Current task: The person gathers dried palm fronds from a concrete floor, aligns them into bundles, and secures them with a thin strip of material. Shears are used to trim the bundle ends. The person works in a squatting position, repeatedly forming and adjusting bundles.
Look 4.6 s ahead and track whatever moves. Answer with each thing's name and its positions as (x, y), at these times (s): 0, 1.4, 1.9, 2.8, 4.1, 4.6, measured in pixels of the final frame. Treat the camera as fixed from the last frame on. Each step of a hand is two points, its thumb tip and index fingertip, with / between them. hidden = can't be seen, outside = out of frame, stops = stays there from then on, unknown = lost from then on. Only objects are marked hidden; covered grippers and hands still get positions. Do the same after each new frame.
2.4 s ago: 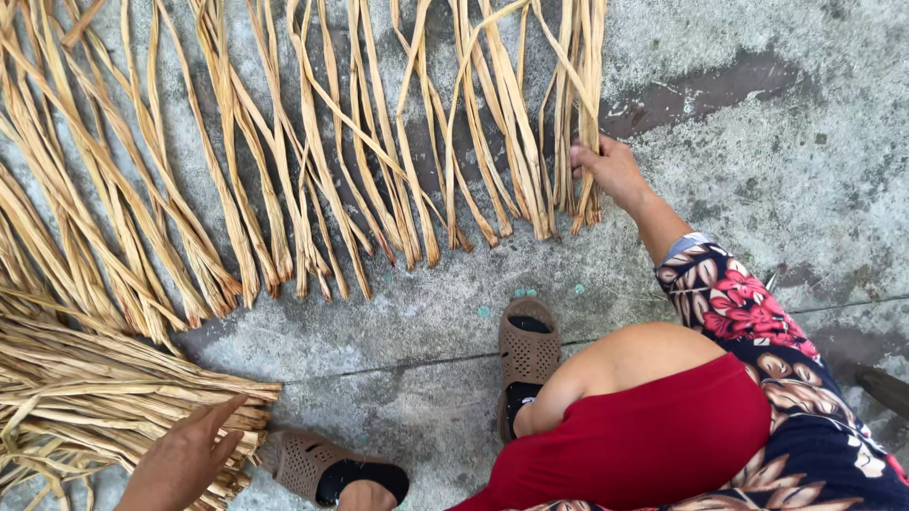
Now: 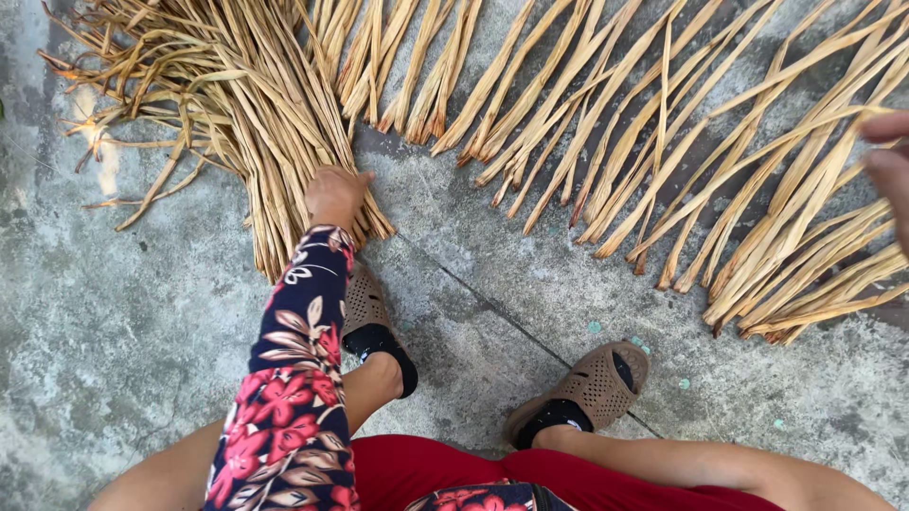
handful of dried fronds: hidden (573, 155) outside outside (859, 328) hidden
left hand: (374, 176)/(331, 187) (546, 135)/(565, 135) outside (604, 204)/(613, 195) (416, 132)/(398, 120) (340, 171)/(267, 165)
right hand: (840, 164)/(838, 139) (585, 238)/(587, 220) (877, 256)/(898, 245) (851, 320)/(828, 318) (787, 78)/(784, 66) (686, 157)/(679, 150)

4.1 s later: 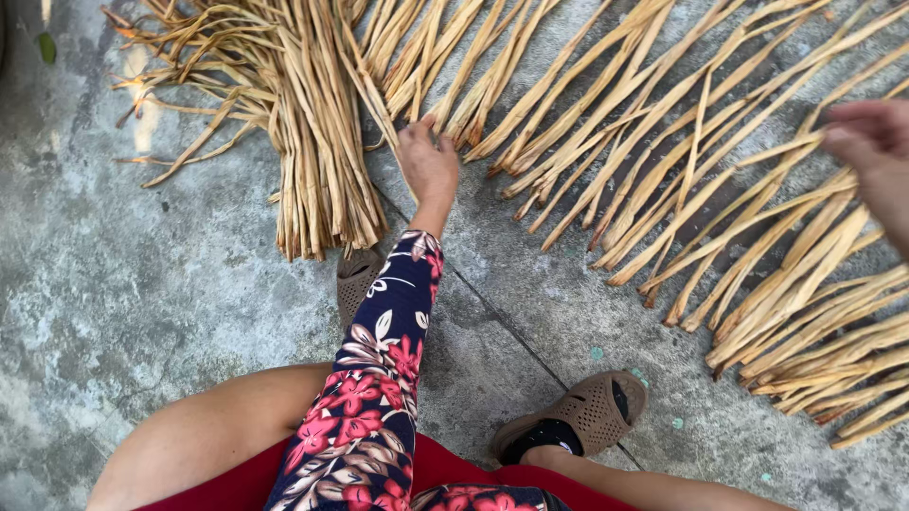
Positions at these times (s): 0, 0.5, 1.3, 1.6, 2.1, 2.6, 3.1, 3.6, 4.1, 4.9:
handful of dried fronds: hidden hidden hidden hidden (359, 92) (376, 61) (552, 78) (588, 125) (600, 138) outside
left hand: (450, 139)/(434, 125) (369, 165)/(301, 148) (386, 161)/(350, 148) (374, 168)/(348, 151) (410, 156)/(381, 153) (420, 89)/(423, 74) (614, 134)/(622, 112) (664, 267)/(651, 241) outside (740, 262)/(743, 248)
right hand: (816, 140)/(814, 129) (708, 202)/(701, 194) (706, 219)/(693, 216) (701, 223)/(690, 223) (702, 230)/(691, 228) (662, 208)/(651, 207) (651, 139)/(608, 140) (614, 219)/(620, 213) (676, 291)/(670, 286) (906, 394)/(900, 393)

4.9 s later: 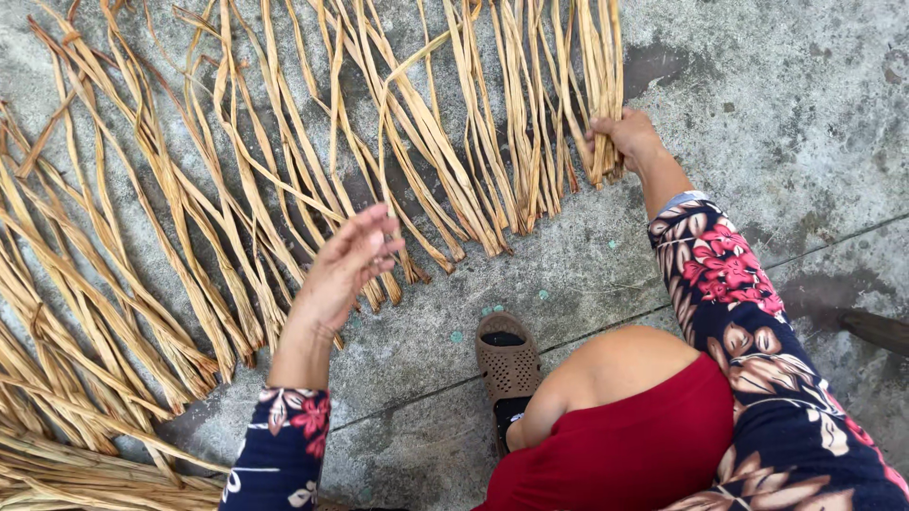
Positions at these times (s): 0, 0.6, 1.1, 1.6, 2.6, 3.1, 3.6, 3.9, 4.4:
handful of dried fronds: (602, 64) (629, 60) (639, 70) (627, 59) hidden hidden hidden hidden hidden
handful of dried fronds: hidden hidden hidden hidden hidden hidden (113, 485) (143, 460) (141, 420)
left hand: (381, 228)/(389, 206) (360, 283)/(371, 265) (359, 290)/(369, 273) (385, 301)/(389, 287) (168, 488)/(173, 502) (215, 462)/(210, 494) (174, 495)/(168, 501) (247, 433)/(247, 448) (247, 417)/(250, 427)
right hand: (588, 112)/(589, 113) (627, 95)/(627, 94) (658, 88)/(660, 83) (629, 77)/(641, 64) (372, 212)/(364, 200) (361, 226)/(354, 218) (370, 218)/(363, 210) (367, 228)/(361, 220) (340, 286)/(337, 278)

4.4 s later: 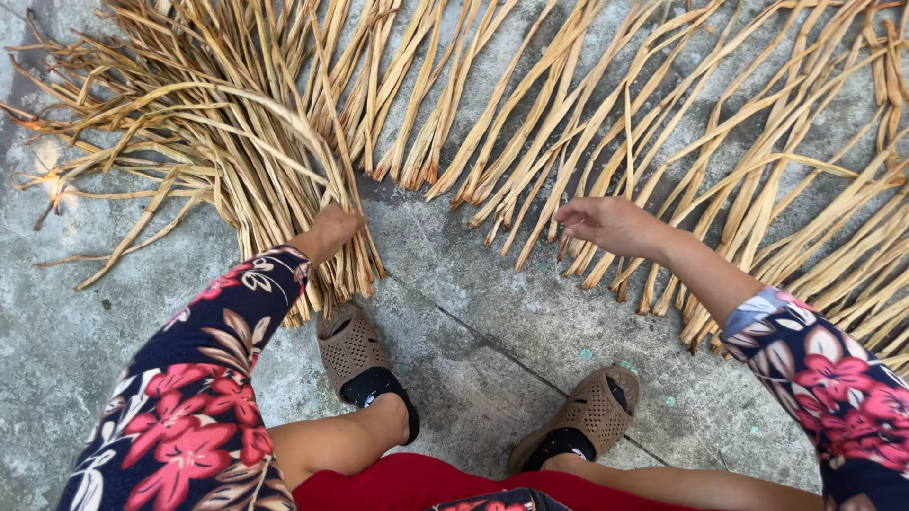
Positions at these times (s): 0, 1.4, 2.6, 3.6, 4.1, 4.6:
handful of dried fronds: (315, 142) (535, 130) outside outside hidden hidden
left hand: (367, 221)/(356, 227) (512, 39)/(518, 27) (657, 224)/(637, 199) (350, 164)/(353, 152) (273, 151)/(275, 131) (213, 236)/(202, 235)
right hand: (565, 232)/(558, 221) (578, 258)/(574, 243) (870, 383)/(859, 383) outside unknown

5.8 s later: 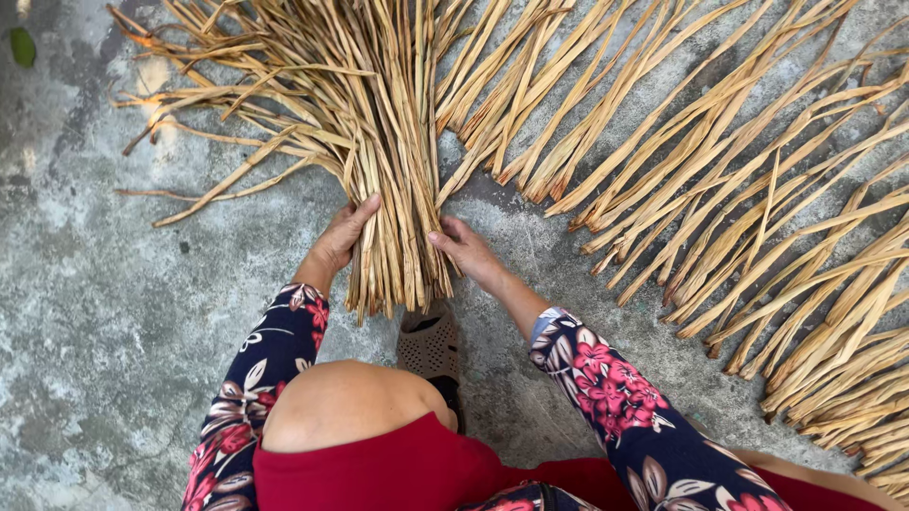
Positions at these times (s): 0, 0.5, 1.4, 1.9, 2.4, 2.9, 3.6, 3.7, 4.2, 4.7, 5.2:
large bundle of dried fronds: (369, 121) (353, 125) (128, 177) (295, 176) (268, 136) (782, 84) (654, 464) (651, 458) (643, 444) stops
handful of dried fronds: hidden hidden hidden hidden hidden hidden hidden hidden hidden (661, 415) (631, 409)
left hand: (382, 192)/(372, 194) (354, 192)/(385, 197) (228, 284)/(243, 221) (360, 236)/(397, 230) (310, 224)/(343, 200) (811, 131)/(805, 133) (605, 432)/(577, 414) (597, 409)/(576, 392) (560, 382)/(601, 340) (591, 359)/(610, 351) (539, 391)/(533, 380)
right hand: (431, 234)/(445, 218) (388, 246)/(405, 218) (317, 294)/(309, 204) (400, 259)/(421, 218) (361, 258)/(377, 171) (760, 241)/outside (565, 430)/(544, 407) (558, 420)/(544, 400) (526, 428)/(531, 416) (515, 410)/(518, 408) (408, 428)/(425, 402)

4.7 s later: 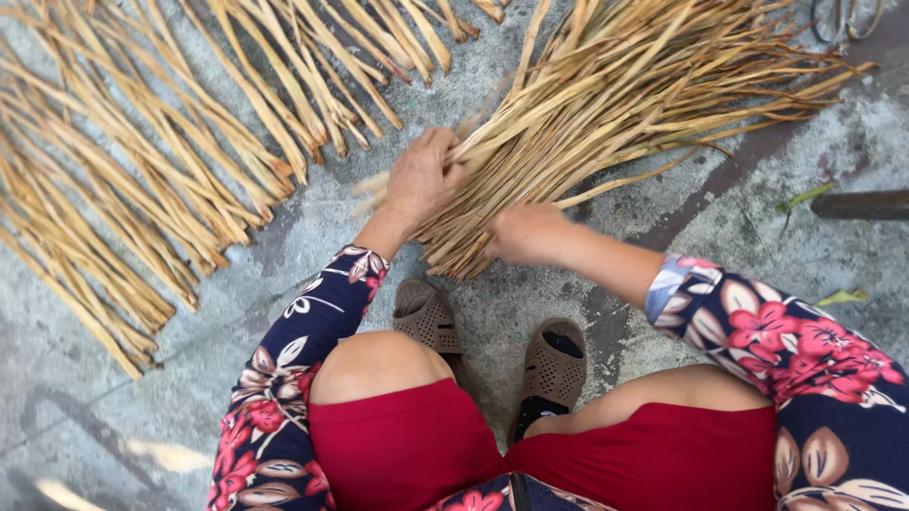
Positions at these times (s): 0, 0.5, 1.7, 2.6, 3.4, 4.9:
handful of dried fronds: (533, 102) (503, 140) (275, 188) outside (82, 293) (97, 305)
left hand: (457, 167)/(453, 145) (464, 230)/(462, 230) (296, 227)/(317, 214) (7, 262)/(39, 253) (103, 312)/(113, 306) (184, 330)/(161, 344)
right hand: (489, 256)/(502, 248) (452, 368)/(446, 342) (310, 298)/(321, 296) (352, 289)/(353, 286) (388, 288)/(389, 285) (386, 290)/(387, 284)

